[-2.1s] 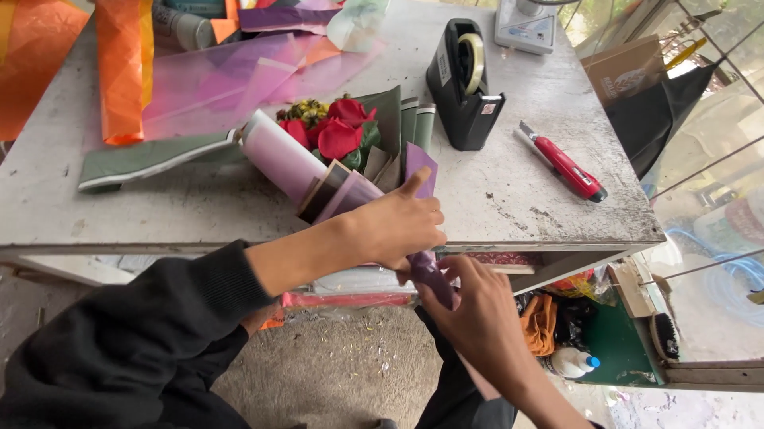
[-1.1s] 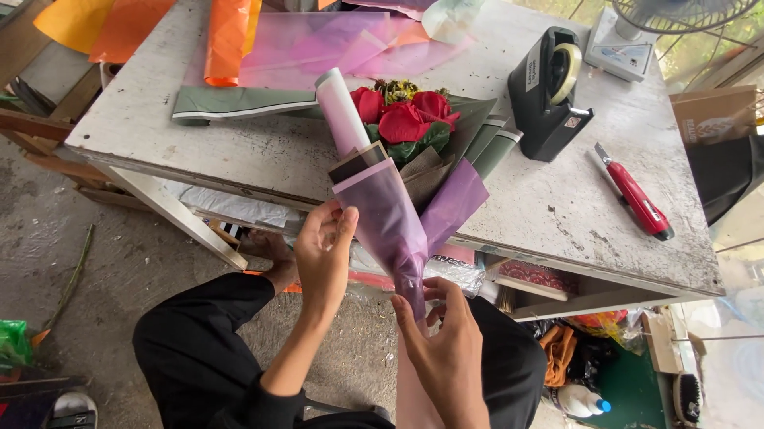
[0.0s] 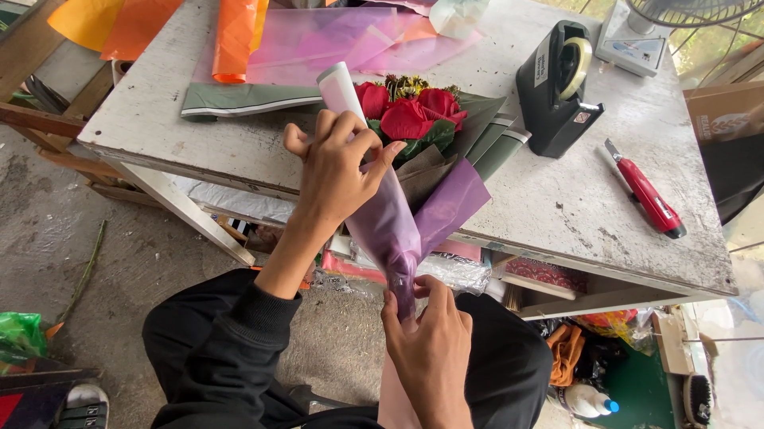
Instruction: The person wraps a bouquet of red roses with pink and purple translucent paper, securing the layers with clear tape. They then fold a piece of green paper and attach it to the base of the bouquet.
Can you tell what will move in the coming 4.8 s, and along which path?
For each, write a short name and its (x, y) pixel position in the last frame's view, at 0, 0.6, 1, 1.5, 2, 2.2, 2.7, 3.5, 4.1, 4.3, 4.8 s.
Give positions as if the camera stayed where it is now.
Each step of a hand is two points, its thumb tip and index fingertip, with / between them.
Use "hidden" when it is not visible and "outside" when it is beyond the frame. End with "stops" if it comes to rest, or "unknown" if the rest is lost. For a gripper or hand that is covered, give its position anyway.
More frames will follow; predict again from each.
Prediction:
red rose bouquet in pink and purple wrap: (403, 197) (402, 197) (400, 199) (399, 199) (400, 199) (399, 198) (403, 198) (424, 194) stops
folded green paper with white border: (260, 99) (260, 99) (260, 99) (260, 99) (260, 99) (260, 99) (260, 99) (260, 99) (260, 99) (262, 106) (288, 148)
left hand: (404, 147)/(374, 158) (403, 151)/(376, 134) (408, 168)/(394, 160) (384, 160)/(370, 140) (354, 177)/(342, 182) (339, 171)/(331, 173) (410, 274)/(388, 243) (437, 277)/(428, 252) (206, 93)/(170, 92) (227, 106)/(190, 104) (246, 196)/(233, 200)
right hand: (388, 298)/(415, 285) (386, 302)/(410, 285) (385, 303)/(410, 285) (386, 304)/(409, 288) (386, 303)/(411, 287) (382, 302)/(411, 285) (389, 310)/(424, 281) (454, 336)/(456, 331) (440, 341)/(438, 335) stops

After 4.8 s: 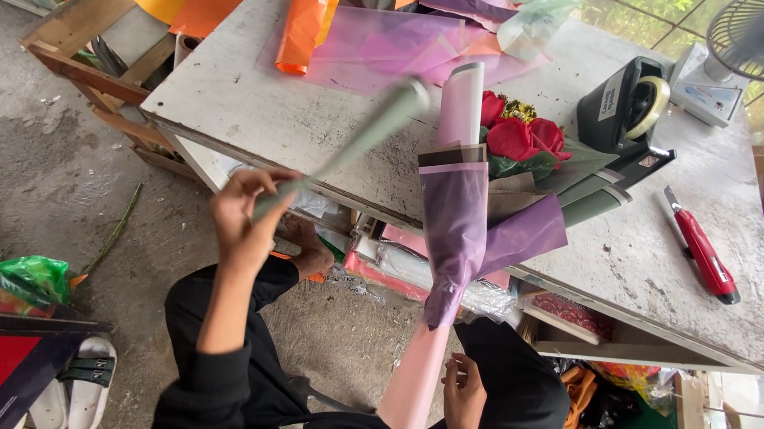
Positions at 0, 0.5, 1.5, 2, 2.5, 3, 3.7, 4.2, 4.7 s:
folded green paper with white border: (346, 149) (435, 291) (522, 363) (495, 375) (499, 361) (496, 364) (469, 356) (448, 364) (437, 356)
left hand: (295, 191)/(283, 192) (356, 287)/(333, 316) (446, 379)/(436, 395) (436, 387)/(384, 392) (436, 380)/(433, 381) (434, 385)/(390, 395) (395, 282)/(408, 286) (414, 318)/(393, 354) (351, 321)/(376, 314)
right hand: (453, 364)/(452, 357) (483, 364)/(483, 357) (485, 332)/(473, 329) (561, 323)/(556, 331) (537, 323)/(537, 312) (548, 306)/(544, 304) (522, 414)/(622, 403) (451, 378)/(451, 371) (543, 414)/(549, 405)

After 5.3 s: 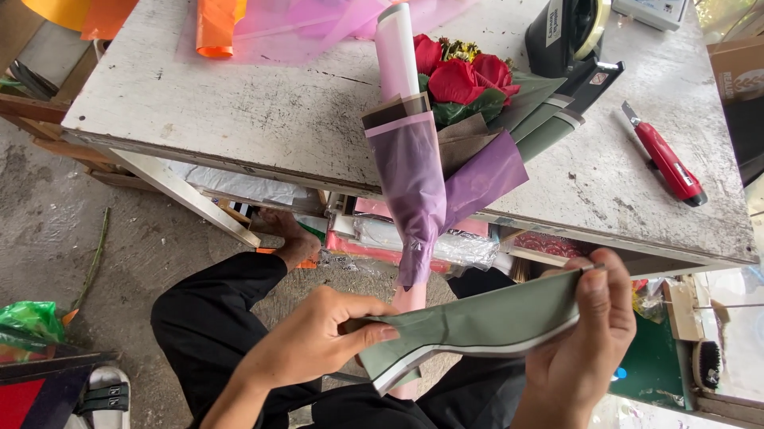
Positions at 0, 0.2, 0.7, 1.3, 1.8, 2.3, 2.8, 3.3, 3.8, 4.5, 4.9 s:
folded green paper with white border: (480, 324) (500, 308) (529, 315) (508, 323) (516, 308) (517, 385) (469, 382) (444, 334) (455, 324) (448, 317) (442, 319)
left hand: (395, 335)/(411, 319) (408, 333)/(422, 307) (436, 356)/(447, 343) (432, 371)/(426, 375) (429, 358)/(436, 325) (398, 344)/(413, 352) (399, 333)/(415, 330) (401, 340)/(403, 259) (422, 329)/(436, 299) (423, 329)/(434, 300) (431, 344)/(434, 313)
right hand: (593, 276)/(600, 258) (655, 305)/(619, 239) (495, 293)/(495, 287) (560, 240)/(548, 239) (592, 229)/(586, 226) (568, 374)/(543, 356) (527, 417)/(488, 401) outside/(468, 388) (527, 347)/(522, 350) (454, 343)/(480, 310) (451, 343)/(466, 320)

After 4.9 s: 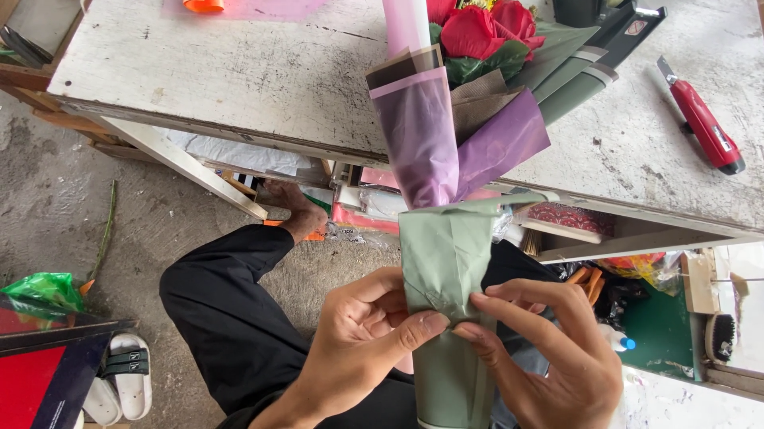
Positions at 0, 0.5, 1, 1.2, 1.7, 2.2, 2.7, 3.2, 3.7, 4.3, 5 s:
folded green paper with white border: (451, 298) (455, 299) (439, 294) (452, 293) (452, 291) (461, 331) (492, 364) (533, 275) (491, 205) (540, 261) (517, 284)
left hand: (440, 324)/(443, 291) (445, 333)/(445, 313) (440, 338)/(442, 306) (434, 329)/(432, 288) (326, 257)/(377, 209) (398, 275)/(409, 242) (443, 321)/(437, 291) (445, 318)/(450, 306) (438, 314)/(446, 303) (441, 335)/(442, 329) (424, 339)/(421, 346)
right hand: (461, 323)/(478, 299) (474, 318)/(491, 311) (457, 318)/(459, 314) (468, 329)/(512, 273) (468, 306)/(469, 307) (476, 309)/(456, 307) (473, 327)/(463, 310) (469, 287)/(477, 279) (462, 302)/(461, 297) (472, 275)/(472, 268) (594, 205)/(584, 203)

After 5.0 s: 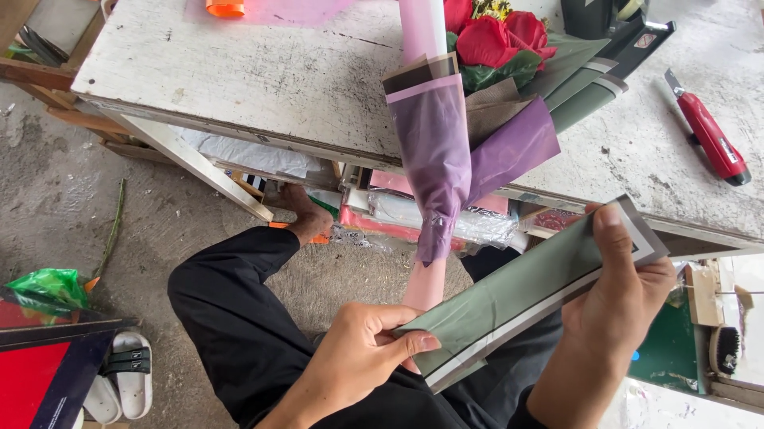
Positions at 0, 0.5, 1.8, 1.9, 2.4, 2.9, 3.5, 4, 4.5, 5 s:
folded green paper with white border: (531, 290) (508, 291) (506, 210) (504, 210) (503, 201) (519, 191) (559, 124) (313, 118) (321, 125) (340, 124)
left hand: (438, 342)/(434, 348) (427, 333)/(430, 335) (438, 244)/(444, 242) (441, 243)/(445, 234) (430, 230)/(428, 218) (427, 238)/(426, 220) (400, 196)/(407, 180) (289, 218)/(290, 203) (287, 218)/(288, 206) (297, 221)/(296, 209)
right hand: (608, 214)/(598, 212) (604, 198)/(607, 191) (564, 166)/(564, 160) (564, 157)/(563, 153) (579, 137)/(581, 130) (596, 135)/(595, 115) (693, 168)/(691, 126) (410, 290)/(413, 262) (403, 284)/(412, 252) (407, 285)/(412, 269)

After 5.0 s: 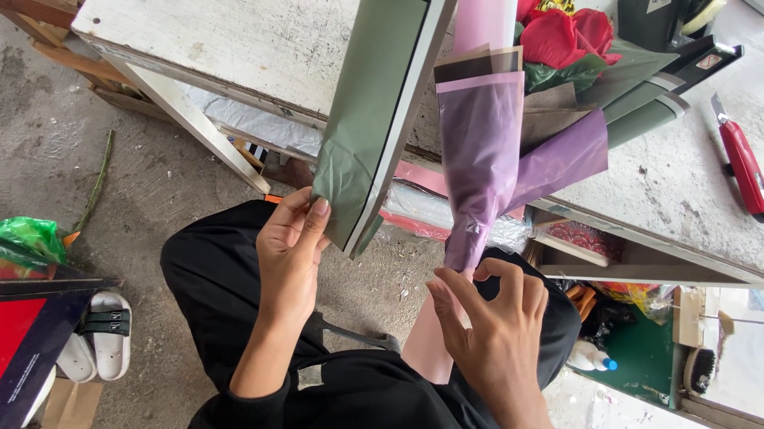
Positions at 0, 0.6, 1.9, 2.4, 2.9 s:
folded green paper with white border: (382, 107) (429, 123) (580, 200) (581, 207) (581, 235)
left hand: (324, 209)/(322, 194) (356, 216)/(353, 204) (454, 265)/(452, 245) (473, 280)/(473, 267) (483, 290)/(485, 266)
right hand: (435, 290)/(441, 274) (437, 286)/(444, 264) (481, 282)/(482, 275) (486, 286)/(508, 286) (532, 268)/(525, 259)

